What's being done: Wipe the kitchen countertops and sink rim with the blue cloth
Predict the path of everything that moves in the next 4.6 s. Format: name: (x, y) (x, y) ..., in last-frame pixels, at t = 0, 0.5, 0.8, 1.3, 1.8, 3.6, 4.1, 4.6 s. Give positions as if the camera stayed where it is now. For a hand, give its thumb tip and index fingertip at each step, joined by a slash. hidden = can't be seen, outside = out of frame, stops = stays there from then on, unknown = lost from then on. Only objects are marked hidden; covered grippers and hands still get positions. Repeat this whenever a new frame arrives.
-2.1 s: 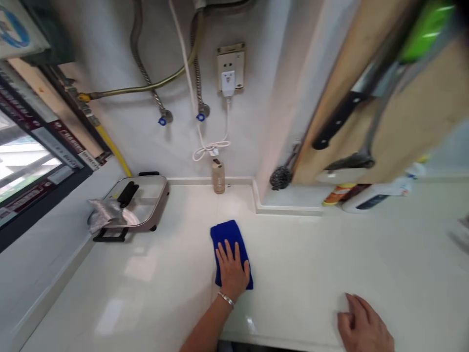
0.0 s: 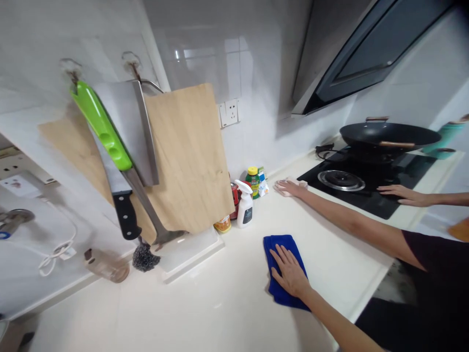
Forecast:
blue cloth: (286, 270) (269, 230) (265, 223) (279, 273) outside hidden hidden hidden
right hand: (274, 267)/(270, 250) (258, 231)/(257, 219) (255, 222)/(256, 212) (265, 273)/(265, 254) outside/(230, 325) unknown

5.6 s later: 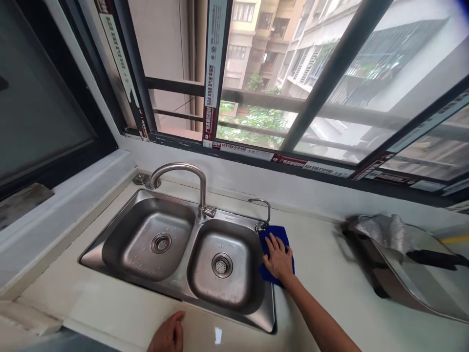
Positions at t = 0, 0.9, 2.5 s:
blue cloth: (276, 254) (277, 267) (127, 321)
left hand: (178, 325)/(182, 315) (176, 329)/(182, 319) outside
right hand: (269, 256)/(267, 240) (270, 271)/(265, 260) outside/(98, 331)

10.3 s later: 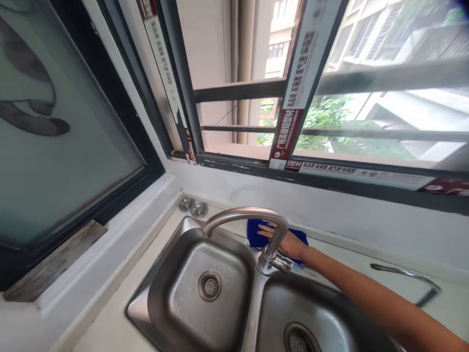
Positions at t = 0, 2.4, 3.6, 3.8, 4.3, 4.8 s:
blue cloth: (276, 238) outside outside outside outside outside
right hand: (270, 240)/(260, 235) outside outside outside outside outside

